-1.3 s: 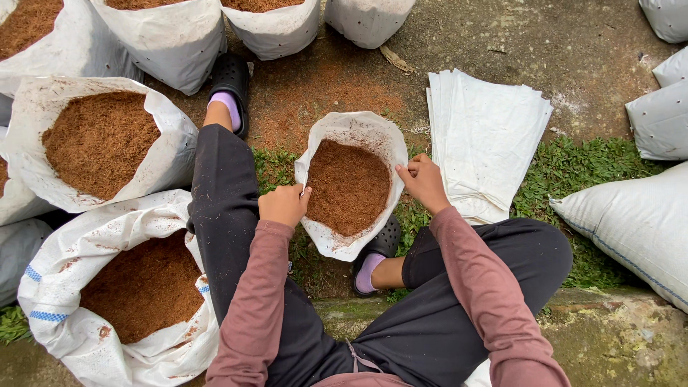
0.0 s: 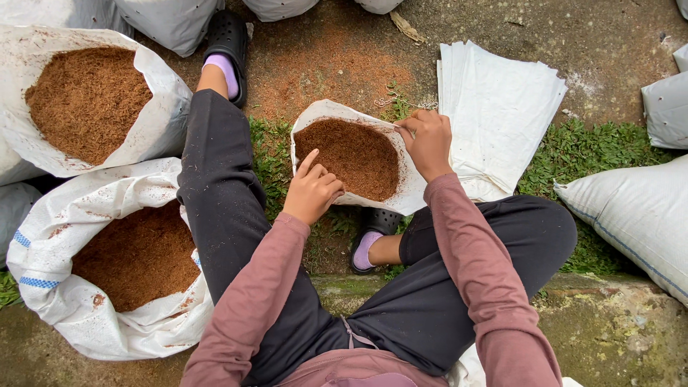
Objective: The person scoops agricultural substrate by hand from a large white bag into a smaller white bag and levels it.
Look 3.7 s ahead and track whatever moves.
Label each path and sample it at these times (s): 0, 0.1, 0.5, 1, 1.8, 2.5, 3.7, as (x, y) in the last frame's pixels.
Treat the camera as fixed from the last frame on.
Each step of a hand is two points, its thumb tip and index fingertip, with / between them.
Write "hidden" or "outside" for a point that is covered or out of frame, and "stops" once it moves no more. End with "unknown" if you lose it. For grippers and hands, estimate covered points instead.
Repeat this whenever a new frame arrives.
left hand: (346, 194)/(339, 191) (348, 191)/(342, 188) (117, 242)/(144, 243) (107, 250)/(94, 246) (156, 244)/(132, 239) (166, 289)/(129, 304) (153, 258)/(146, 258)
right hand: (398, 132)/(399, 131) (396, 133)/(397, 126) (224, 189)/(210, 167) (146, 238)/(162, 210) (180, 264)/(180, 218) (204, 271)/(189, 234) (164, 256)/(180, 236)

